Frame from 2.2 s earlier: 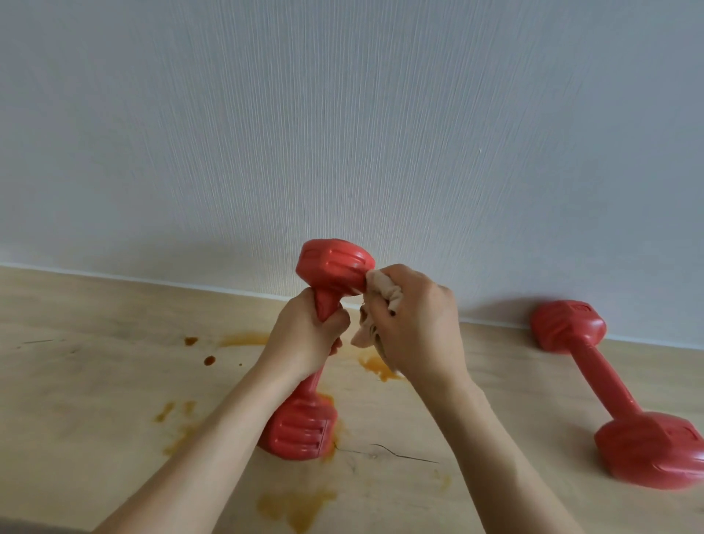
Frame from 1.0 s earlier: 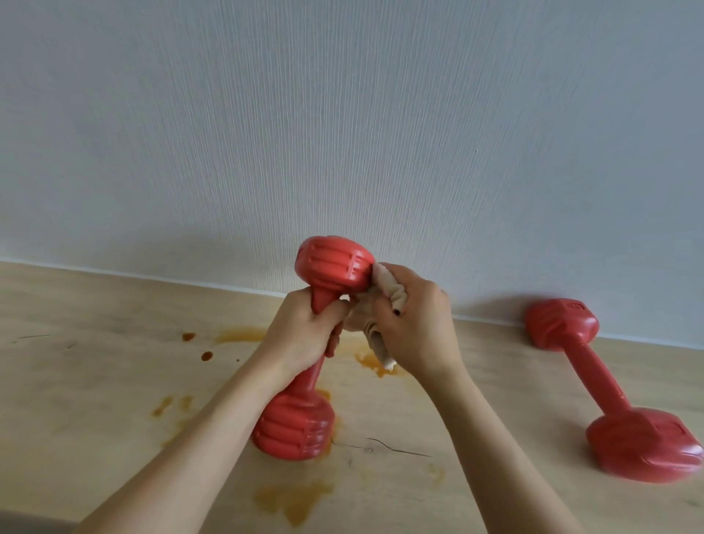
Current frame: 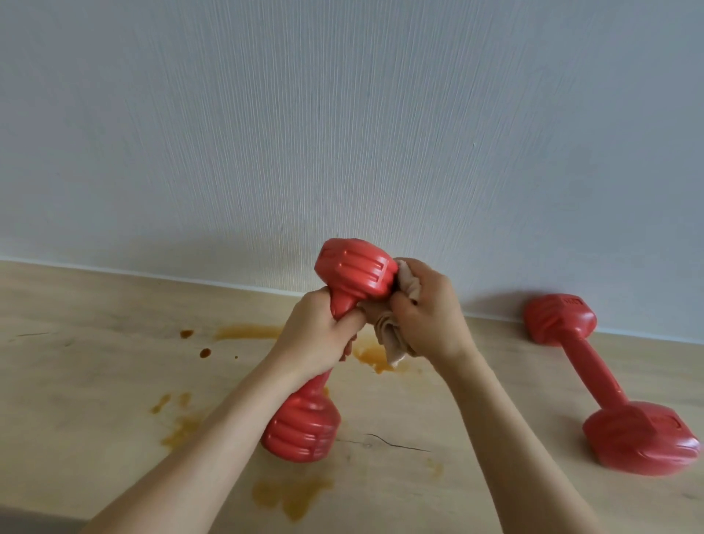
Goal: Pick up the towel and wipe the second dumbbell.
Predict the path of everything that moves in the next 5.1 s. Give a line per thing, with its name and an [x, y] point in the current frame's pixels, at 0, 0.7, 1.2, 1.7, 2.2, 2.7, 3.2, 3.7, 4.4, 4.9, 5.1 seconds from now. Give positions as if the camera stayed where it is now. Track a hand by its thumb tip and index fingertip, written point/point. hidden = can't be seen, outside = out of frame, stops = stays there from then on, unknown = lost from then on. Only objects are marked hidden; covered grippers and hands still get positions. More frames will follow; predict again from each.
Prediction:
red dumbbell: [328, 350] [311, 337] [313, 344] [318, 345] [329, 351] [315, 342] [321, 338] [324, 336] [313, 335] [307, 338] [316, 342]
stained beige towel: [395, 314] [382, 309] [368, 291] [380, 299] [400, 320] [369, 281] [383, 304] [391, 309] [377, 308] [353, 284] [379, 301]
left hand: [357, 311]/[353, 333] [344, 293]/[339, 307] [341, 303]/[339, 321] [348, 304]/[345, 326] [371, 317]/[353, 341] [338, 300]/[343, 314] [344, 300]/[345, 310] [347, 300]/[342, 310] [338, 294]/[335, 311] [332, 290]/[333, 313] [347, 297]/[342, 322]
right hand: [388, 293]/[382, 284] [394, 277]/[363, 277] [372, 276]/[370, 246] [387, 261]/[376, 243] [408, 273]/[379, 265] [370, 275]/[370, 255] [394, 264]/[382, 268] [402, 273]/[398, 281] [376, 276]/[373, 278] [358, 268]/[356, 237] [390, 256]/[372, 242]

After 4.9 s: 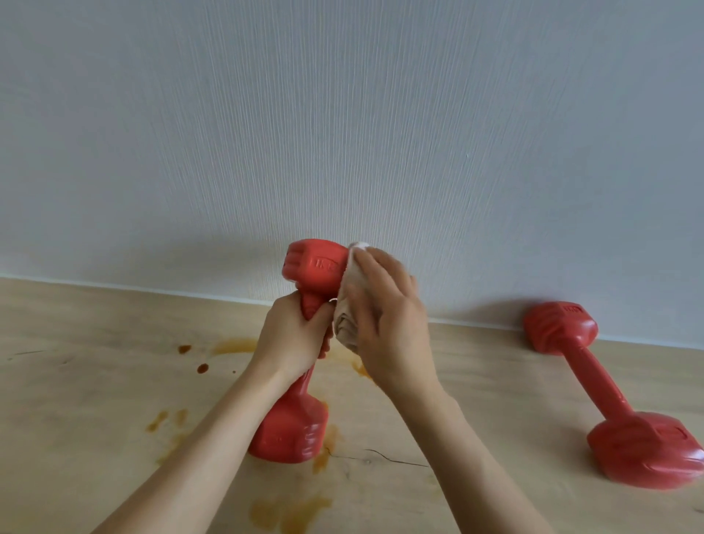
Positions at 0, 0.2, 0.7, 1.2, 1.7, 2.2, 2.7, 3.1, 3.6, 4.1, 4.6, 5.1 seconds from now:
red dumbbell: [304, 351] [313, 355] [337, 354] [320, 345] [323, 353] [327, 359] [332, 363] [331, 365] [313, 351] [309, 347] stops
stained beige towel: [349, 296] [376, 312] [413, 323] [366, 309] [364, 301] [379, 306] [412, 320] [410, 340] [390, 314] [379, 305] [362, 290] [358, 291]
left hand: [328, 302]/[329, 326] [344, 309]/[339, 335] [381, 312]/[376, 317] [346, 295]/[342, 314] [352, 306]/[344, 326] [357, 319]/[347, 329] [376, 327]/[366, 339] [371, 333]/[362, 346] [347, 311]/[349, 323] [343, 305]/[336, 330] [328, 305]/[330, 323] [326, 301]/[329, 319]
right hand: [354, 281]/[352, 249] [386, 267]/[368, 254] [420, 274]/[407, 280] [376, 271]/[367, 270] [371, 276]/[367, 275] [391, 262]/[388, 268] [411, 273]/[399, 283] [402, 294]/[388, 296] [392, 277]/[384, 260] [376, 299]/[375, 255] [364, 298]/[350, 270] [365, 300]/[342, 273]

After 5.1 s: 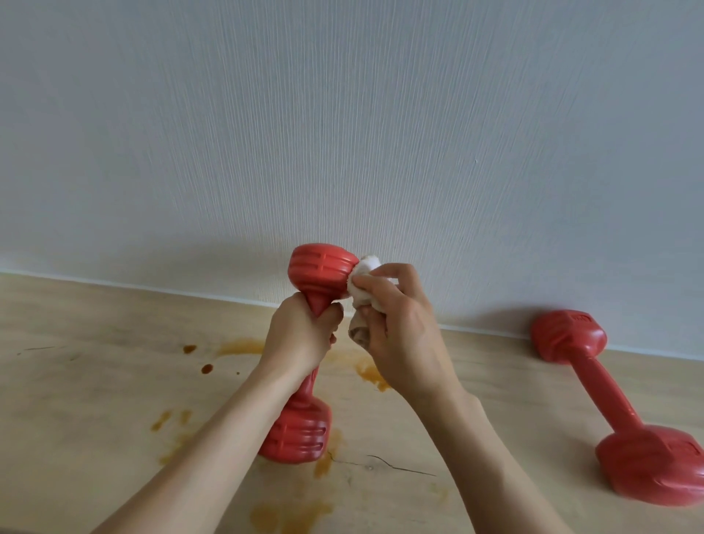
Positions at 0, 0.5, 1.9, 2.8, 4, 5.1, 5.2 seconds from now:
red dumbbell: [309, 353] [317, 365] [292, 336] [287, 347] [316, 341] [341, 359] [336, 357]
stained beige towel: [364, 295] [378, 296] [389, 316] [390, 321] [422, 315] [404, 269] [402, 281]
left hand: [331, 304]/[334, 322] [345, 314]/[340, 329] [348, 310]/[321, 326] [340, 319]/[322, 331] [362, 321]/[345, 340] [374, 325]/[363, 351] [370, 318]/[358, 347]
right hand: [371, 304]/[349, 276] [388, 292]/[370, 251] [399, 296]/[377, 287] [393, 297]/[366, 285] [422, 280]/[394, 284] [388, 230]/[351, 257] [400, 235]/[354, 251]

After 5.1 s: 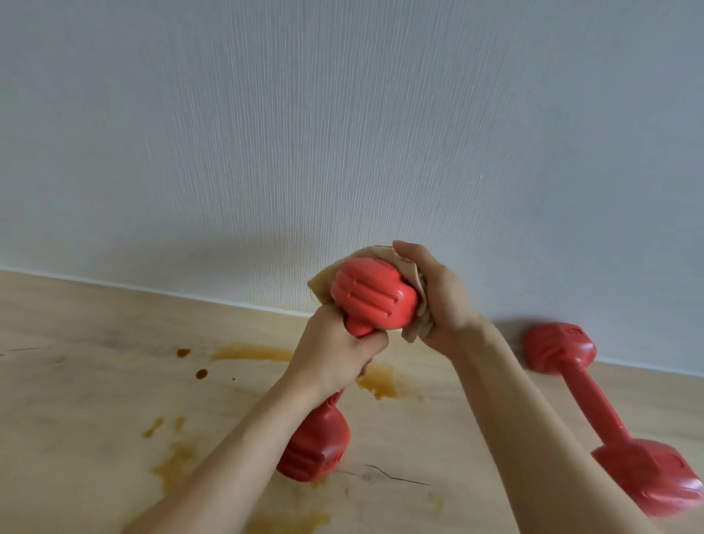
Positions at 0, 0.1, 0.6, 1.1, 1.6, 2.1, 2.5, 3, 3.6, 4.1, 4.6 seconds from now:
red dumbbell: [342, 369] [337, 366] [331, 358] [346, 375] [358, 381] [355, 380] [351, 381] [355, 383] [361, 385] [363, 377] [353, 366]
stained beige towel: [407, 281] [405, 293] [399, 317] [372, 301] [372, 292] [370, 289] [399, 330] [393, 314] [406, 317] [418, 315] [406, 303]
left hand: [374, 335]/[364, 362] [371, 328]/[360, 358] [376, 317]/[360, 339] [382, 366]/[377, 341] [383, 361]/[376, 351] [383, 355]/[372, 347] [372, 370]/[366, 351] [378, 372]/[370, 352] [382, 374]/[379, 353] [398, 372]/[393, 351] [374, 350]/[383, 329]
right hand: [393, 241]/[355, 267] [404, 247]/[358, 261] [399, 285]/[381, 276] [350, 322]/[386, 260] [345, 307]/[380, 269] [344, 304]/[385, 263] [372, 341]/[387, 299] [355, 320]/[384, 276] [370, 328]/[393, 281] [371, 325]/[406, 286] [359, 315]/[402, 273]

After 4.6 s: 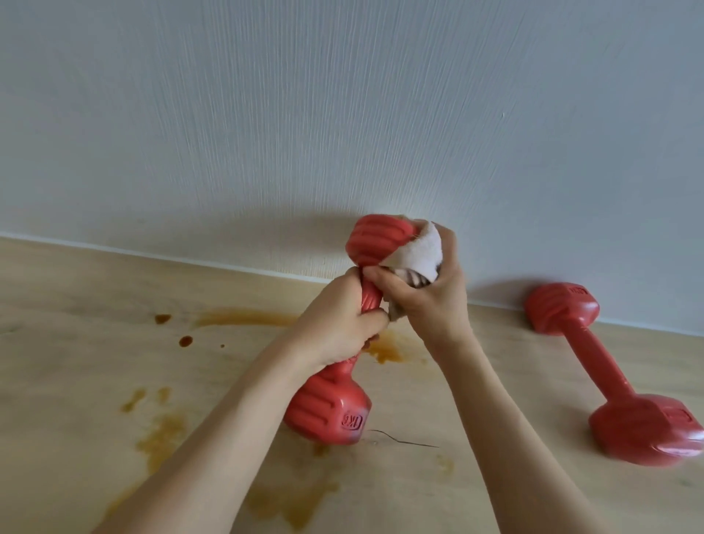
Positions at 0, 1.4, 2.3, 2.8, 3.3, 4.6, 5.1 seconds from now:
red dumbbell: [357, 328] [354, 314] [383, 338] [380, 327] [393, 343] [392, 350] [374, 329]
stained beige towel: [417, 260] [413, 244] [449, 275] [436, 262] [447, 293] [453, 284] [440, 291]
left hand: [379, 312]/[389, 289] [382, 297]/[374, 283] [409, 336]/[412, 319] [408, 319]/[379, 311] [428, 350]/[422, 317] [428, 362]/[422, 342] [410, 337]/[401, 320]
right hand: [365, 273]/[412, 227] [359, 261]/[418, 206] [401, 289]/[409, 238] [382, 273]/[439, 225] [418, 288]/[392, 276] [425, 278]/[408, 287] [416, 283]/[415, 287]

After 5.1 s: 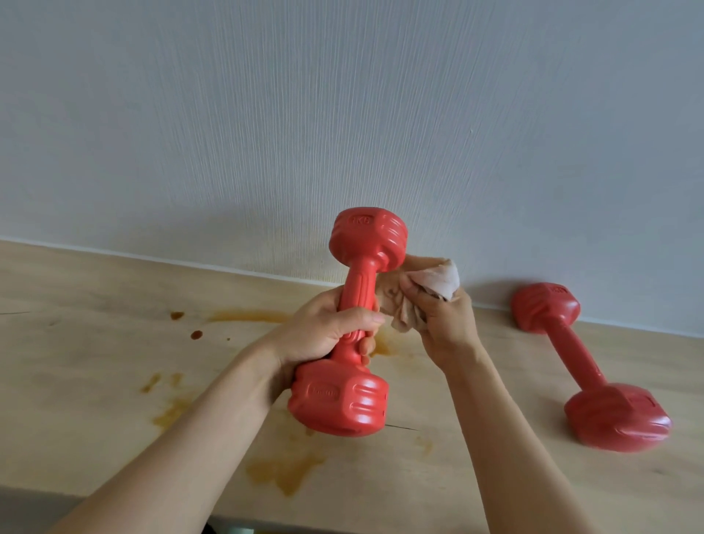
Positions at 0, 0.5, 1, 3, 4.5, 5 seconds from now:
red dumbbell: [355, 318] [354, 334] [283, 286] [325, 301] [498, 350] [512, 351]
stained beige towel: [421, 288] [422, 282] [408, 301] [413, 340] [614, 328] [583, 327]
left hand: [385, 325]/[380, 312] [382, 340]/[372, 335] [309, 268]/[304, 278] [352, 287]/[347, 296] [513, 354]/[504, 346] [507, 343]/[505, 342]
right hand: [399, 282]/[399, 285] [403, 252]/[387, 275] [401, 296]/[380, 270] [416, 281]/[401, 290] [651, 300]/[657, 315] [606, 299]/[605, 309]

